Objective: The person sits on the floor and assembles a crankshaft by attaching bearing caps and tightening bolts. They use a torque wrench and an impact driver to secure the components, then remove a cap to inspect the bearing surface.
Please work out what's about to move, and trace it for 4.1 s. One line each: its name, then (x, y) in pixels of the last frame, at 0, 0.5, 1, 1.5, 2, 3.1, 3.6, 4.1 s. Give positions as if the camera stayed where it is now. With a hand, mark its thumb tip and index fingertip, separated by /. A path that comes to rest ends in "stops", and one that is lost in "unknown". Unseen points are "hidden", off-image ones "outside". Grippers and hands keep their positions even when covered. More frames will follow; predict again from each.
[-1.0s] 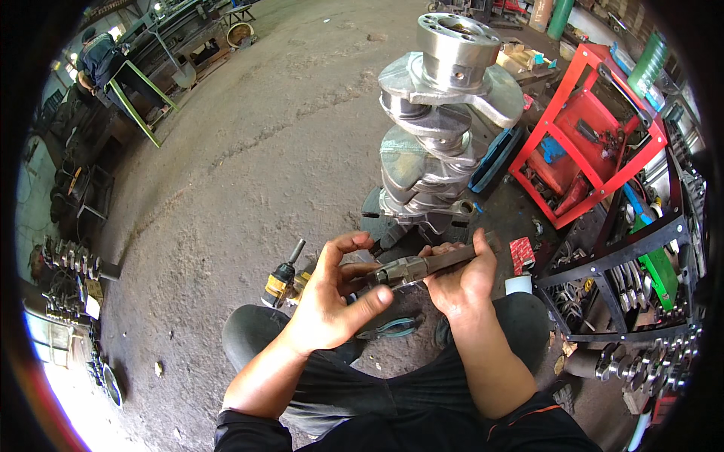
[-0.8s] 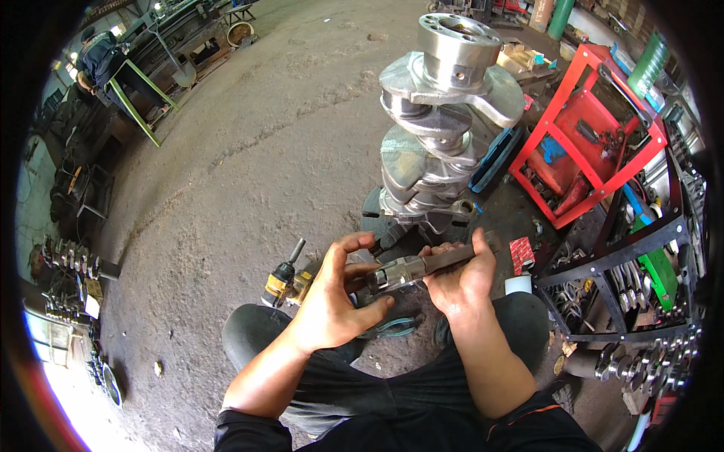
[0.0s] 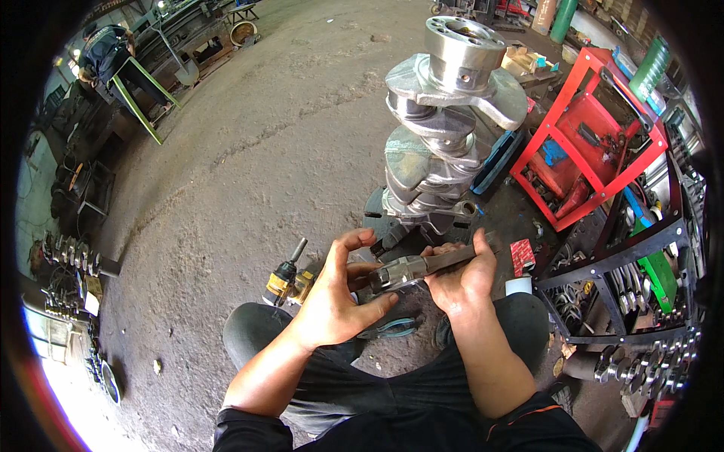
steel connecting rod with bearing cap: (416, 268) (411, 263) (465, 266) hidden hidden (690, 258) hidden hidden
left hand: (385, 285)/(369, 232) (381, 299)/(359, 234) (362, 291)/(327, 201) (354, 237)/(325, 183) (352, 217)/(331, 180) (340, 204)/(322, 187) (364, 194)/(334, 177) (392, 224)/(376, 217)
right hand: (485, 231)/(461, 249) (471, 229)/(448, 244) (524, 221)/(504, 239) unknown

